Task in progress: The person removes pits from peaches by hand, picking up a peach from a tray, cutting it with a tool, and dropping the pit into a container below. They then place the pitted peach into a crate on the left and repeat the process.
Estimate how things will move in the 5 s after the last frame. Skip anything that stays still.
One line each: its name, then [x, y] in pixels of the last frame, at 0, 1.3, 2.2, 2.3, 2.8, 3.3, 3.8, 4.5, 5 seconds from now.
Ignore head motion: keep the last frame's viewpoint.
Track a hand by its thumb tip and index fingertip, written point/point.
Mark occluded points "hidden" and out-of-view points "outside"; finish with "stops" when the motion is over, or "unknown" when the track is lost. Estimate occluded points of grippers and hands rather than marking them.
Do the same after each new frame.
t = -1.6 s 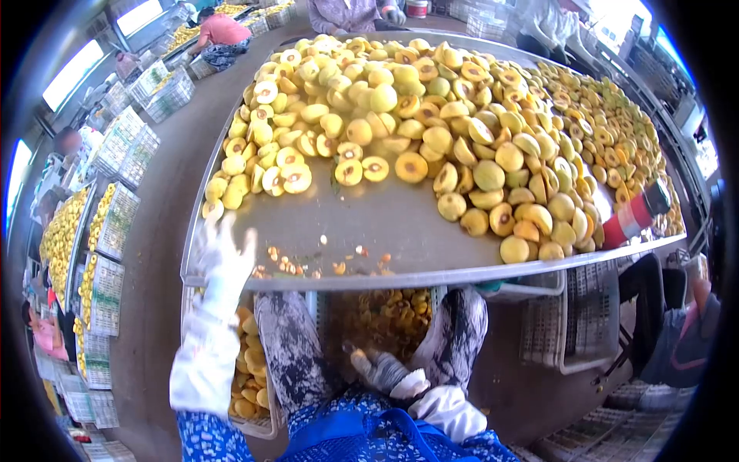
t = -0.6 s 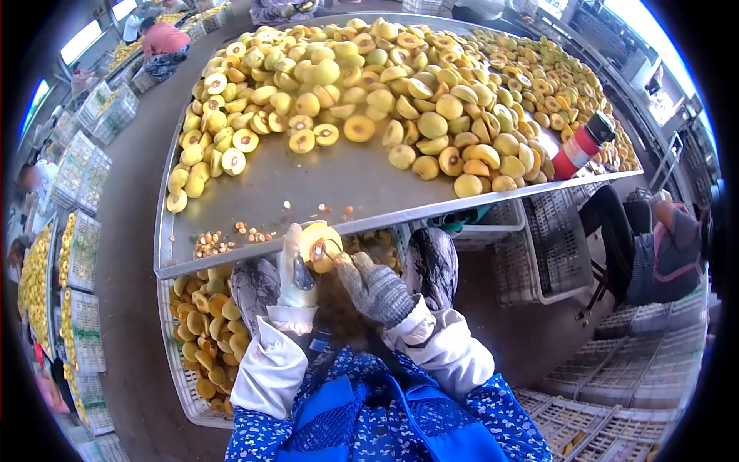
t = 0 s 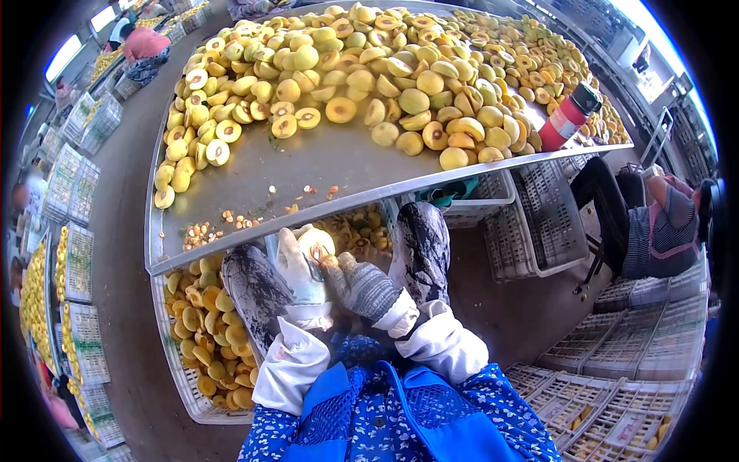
small pitting knife: [324, 260] [330, 271] [326, 244] [328, 249] [327, 262] [330, 269] [338, 299] [332, 276] [325, 277]
yellow peach half: [201, 156] hidden [307, 234] [314, 239] [320, 249] [329, 254] [343, 279] hidden hidden
yellow peach half: [229, 131] [229, 131] [229, 131] [229, 131] [229, 131] [229, 131] [229, 131] [229, 129] [296, 160]
left hand: [282, 234]/[301, 227] [218, 147]/[199, 133] [281, 219]/[304, 215] [292, 226]/[312, 219] [295, 241]/[314, 233] [305, 237]/[321, 238] [325, 256]/[348, 267] [225, 123]/[207, 124] [300, 156]/[285, 143]
right hand: [335, 276]/[333, 266] [335, 275]/[339, 296] [341, 264]/[334, 249] [342, 268]/[335, 250] [337, 277]/[334, 271] [342, 282]/[335, 279] [351, 298]/[349, 324] [331, 280]/[332, 285] [325, 283]/[322, 281]

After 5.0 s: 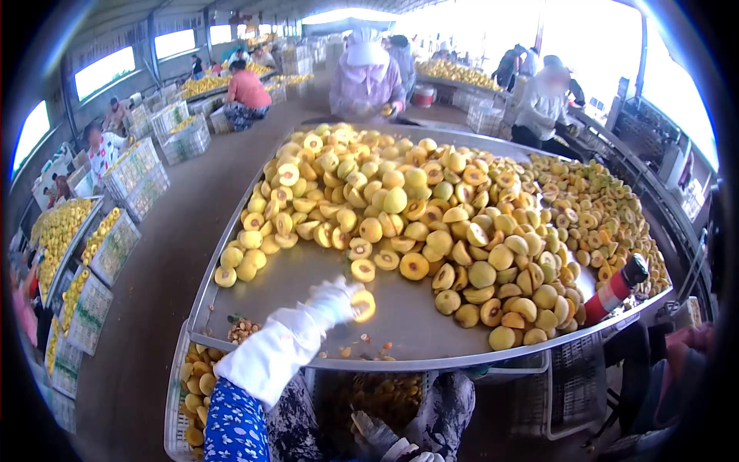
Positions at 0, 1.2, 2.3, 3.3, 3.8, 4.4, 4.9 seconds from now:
small pitting knife: [354, 413] [366, 402] [359, 433] [360, 430] [350, 427] [388, 416] [379, 409]
yellow peach half: hidden [352, 387] [364, 414] [236, 390] hidden hidden hidden
yellow peach half: hidden [344, 326] [344, 326] [344, 326] [344, 326] [365, 372] [374, 403]
yellow peach half: [361, 305] [382, 314] stops
left hand: [367, 309]/[357, 287] [347, 381]/[361, 374] [354, 397]/[369, 408] [240, 396]/[245, 398] [343, 327]/[334, 305] [352, 360]/[366, 349] [365, 386]/[373, 378]
right hand: [353, 420]/[349, 414] [376, 421]/[373, 414] [369, 436]/[361, 445] [370, 444]/[364, 433] [351, 434]/[365, 434] [390, 437]/[384, 421] [382, 431]/[383, 413]

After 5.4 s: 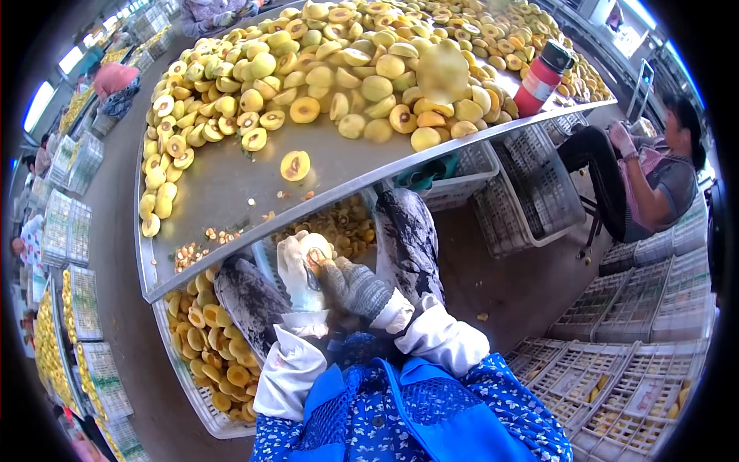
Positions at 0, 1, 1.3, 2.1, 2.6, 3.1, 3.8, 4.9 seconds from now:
small pitting knife: [316, 261] hidden hidden hidden [329, 265] [327, 265] [325, 269] [320, 283]
yellow peach half: [315, 248] [326, 256] [332, 274] [321, 271] [314, 270] [303, 263] [316, 260] [218, 319]
left hand: [290, 241]/[301, 237] [320, 248]/[316, 235] [348, 233]/[345, 221] [482, 260]/[480, 252] [317, 236]/[327, 228] [270, 251]/[303, 245] [284, 256]/[308, 249] [195, 311]/[212, 299]
right hand: [326, 274]/[323, 259] [331, 258]/[326, 284] [333, 277]/[326, 268] [346, 270]/[335, 260] [349, 277]/[336, 261] [346, 279]/[340, 267] [332, 278]/[338, 276] [328, 293]/[324, 293]

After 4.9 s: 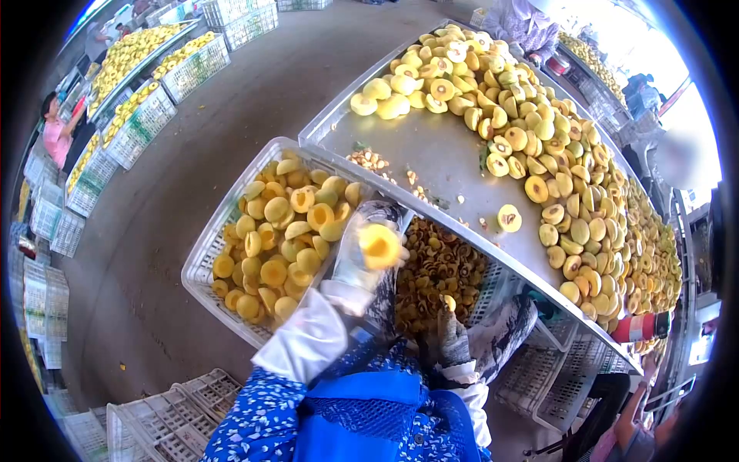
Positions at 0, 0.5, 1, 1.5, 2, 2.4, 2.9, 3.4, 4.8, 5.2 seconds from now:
small pitting knife: [446, 303] [426, 294] [479, 301] [510, 305] [488, 289] [483, 301] [478, 299] [472, 303] [452, 297] [450, 325]
yellow peach half: [509, 218] [509, 218] [508, 236] [504, 261] [484, 283] [472, 289] [479, 290] [477, 292] [466, 291] [465, 288]
left hand: [361, 214]/[391, 227] [323, 139]/[316, 134] [526, 239]/[530, 227] [510, 221]/[527, 257] [487, 238]/[502, 273] [486, 241]/[490, 283] [495, 251]/[490, 282] [492, 264]/[490, 286] [464, 256]/[483, 282] [464, 247]/[491, 281]
right hand: [446, 316]/[435, 310] [421, 306]/[418, 302] [476, 318]/[468, 314] [508, 324]/[504, 315] [490, 299]/[492, 304] [484, 310]/[488, 311] [478, 307]/[481, 310] [480, 310]/[462, 309] [455, 321]/[448, 313] [461, 333]/[452, 334]

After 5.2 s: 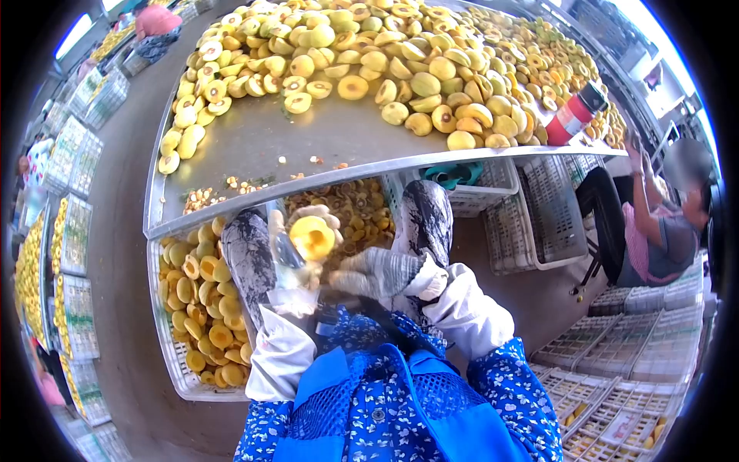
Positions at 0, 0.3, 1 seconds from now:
small pitting knife: [327, 278] [332, 257] [327, 243]
yellow peach half: [312, 237] [219, 255] hidden
left hand: [272, 210]/[322, 214] [208, 249]/[219, 240] [330, 63]/[322, 48]
right hand: [337, 279]/[342, 282] [339, 259]/[352, 262] [333, 250]/[333, 253]

